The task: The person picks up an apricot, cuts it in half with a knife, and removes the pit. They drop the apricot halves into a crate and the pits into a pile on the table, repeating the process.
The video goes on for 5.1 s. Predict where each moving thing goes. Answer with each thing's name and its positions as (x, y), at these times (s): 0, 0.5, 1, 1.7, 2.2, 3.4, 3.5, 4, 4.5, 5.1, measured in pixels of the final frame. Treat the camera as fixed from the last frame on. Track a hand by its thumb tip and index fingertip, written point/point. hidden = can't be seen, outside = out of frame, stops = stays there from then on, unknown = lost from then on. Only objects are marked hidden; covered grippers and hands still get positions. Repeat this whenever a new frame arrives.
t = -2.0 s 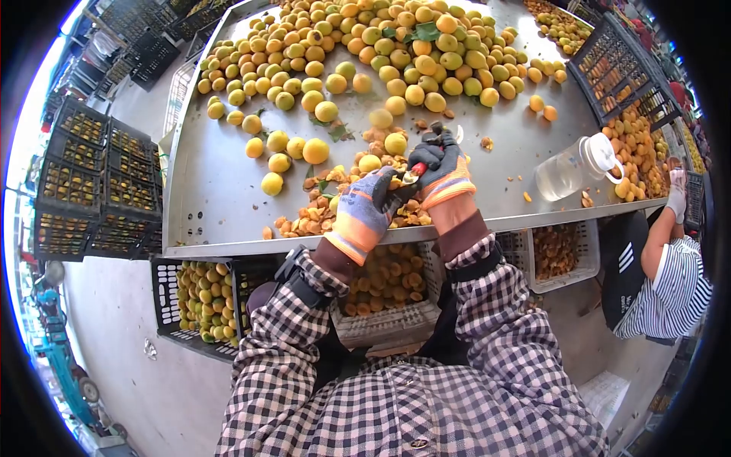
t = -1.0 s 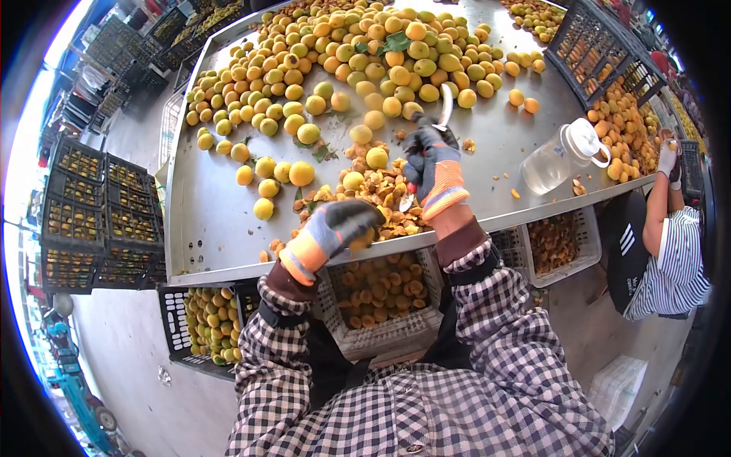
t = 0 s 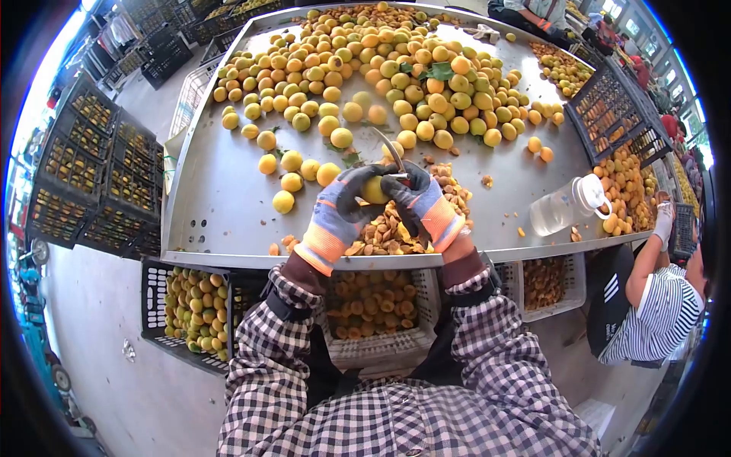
curved knife with red handle: (394, 162) (380, 197) (376, 215) (383, 219) (387, 215) (388, 205) (393, 204) (406, 209) (420, 222) (517, 187)
yellow apricot: (375, 190) (352, 187) (352, 207) (367, 206) (377, 206) (385, 201) (391, 203) (390, 207) (378, 208) (416, 237)
left hand: (388, 210)/(383, 171) (363, 203)/(357, 169) (368, 225)/(357, 186) (363, 209)/(380, 188) (374, 209)/(387, 189) (384, 201)/(393, 193) (393, 208)/(394, 193) (384, 214)/(387, 194) (381, 216)/(390, 189) (426, 248)/(430, 223)
right hand: (383, 183)/(379, 173) (394, 223)/(389, 208) (384, 245)/(386, 231) (377, 242)/(379, 227) (378, 240)/(377, 221) (391, 224)/(401, 197) (395, 223)/(408, 188) (392, 225)/(393, 191) (423, 248)/(412, 215) (491, 181)/(478, 170)

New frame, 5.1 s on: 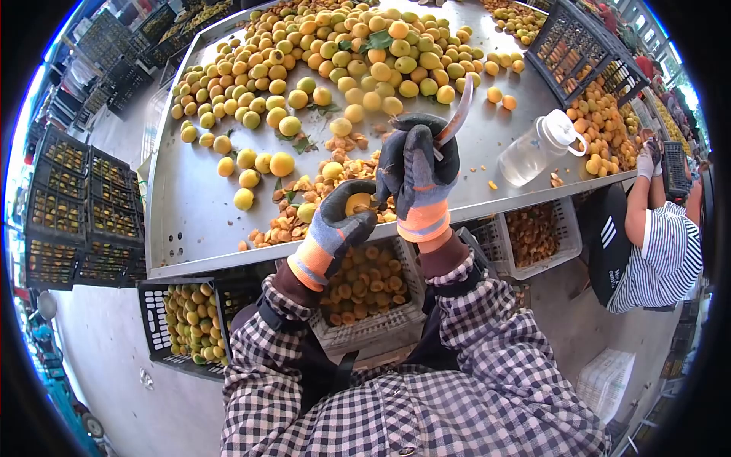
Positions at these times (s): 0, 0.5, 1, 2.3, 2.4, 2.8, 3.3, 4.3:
curved knife with red handle: (448, 128) (436, 118) (414, 141) (328, 152) (340, 142) (324, 149) (323, 155) (309, 196)
yellow apricot: (360, 206) (359, 202) (366, 192) hidden hidden hidden hidden hidden
yellow-green apricot: (307, 213) (307, 213) (307, 213) (297, 198) (289, 195) (291, 172) (304, 181) (283, 200)
left hand: (373, 216)/(376, 190) (373, 210)/(368, 187) (369, 201)/(371, 176) (295, 208)/(291, 189) (288, 198)/(287, 182) (280, 181)/(290, 163) (321, 196)/(295, 149) (305, 214)/(291, 176)
right hand: (414, 128)/(399, 120) (413, 121)/(405, 117) (402, 132)/(395, 142) (321, 168)/(321, 154) (329, 162)/(330, 148) (320, 174)/(316, 160) (311, 189)/(313, 171) (329, 219)/(318, 200)

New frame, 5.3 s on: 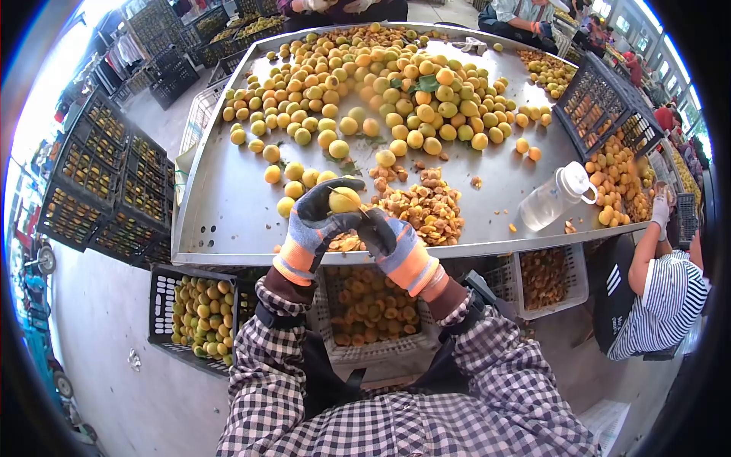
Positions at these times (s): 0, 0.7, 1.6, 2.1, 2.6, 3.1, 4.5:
curved knife with red handle: (365, 213) (365, 203) (369, 204) (372, 206) (399, 187) (448, 163) (459, 163)
yellow-green apricot: (344, 201) (358, 200) (371, 202) (368, 206) (372, 228) (371, 214) (406, 222)
left hand: (361, 221)/(356, 184) (349, 191)/(378, 192) (379, 208)/(382, 194) (373, 213)/(373, 195) (372, 226)/(381, 195) (375, 224)/(385, 198) (414, 230)/(417, 209)
right hand: (362, 236)/(361, 223) (366, 231)/(368, 217) (380, 229)/(381, 192) (371, 233)/(370, 190) (393, 209)/(394, 185) (428, 189)/(418, 174) (452, 156)/(444, 165)

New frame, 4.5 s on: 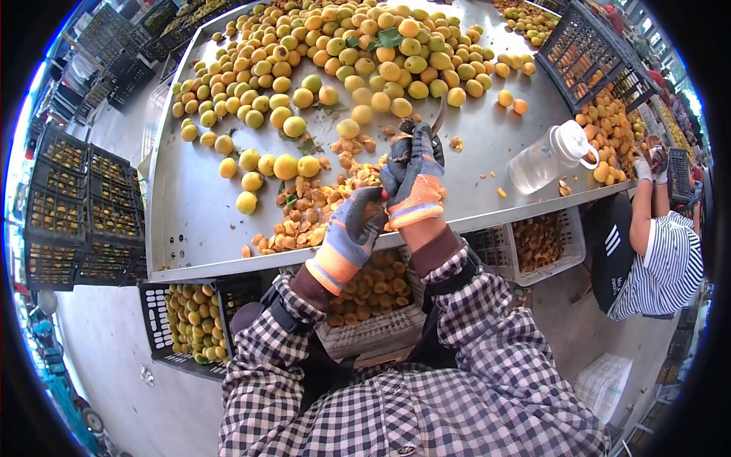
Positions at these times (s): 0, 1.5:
curved knife with red handle: (432, 131) (423, 111)
right hand: (422, 123)/(413, 136) (411, 122)/(395, 121)

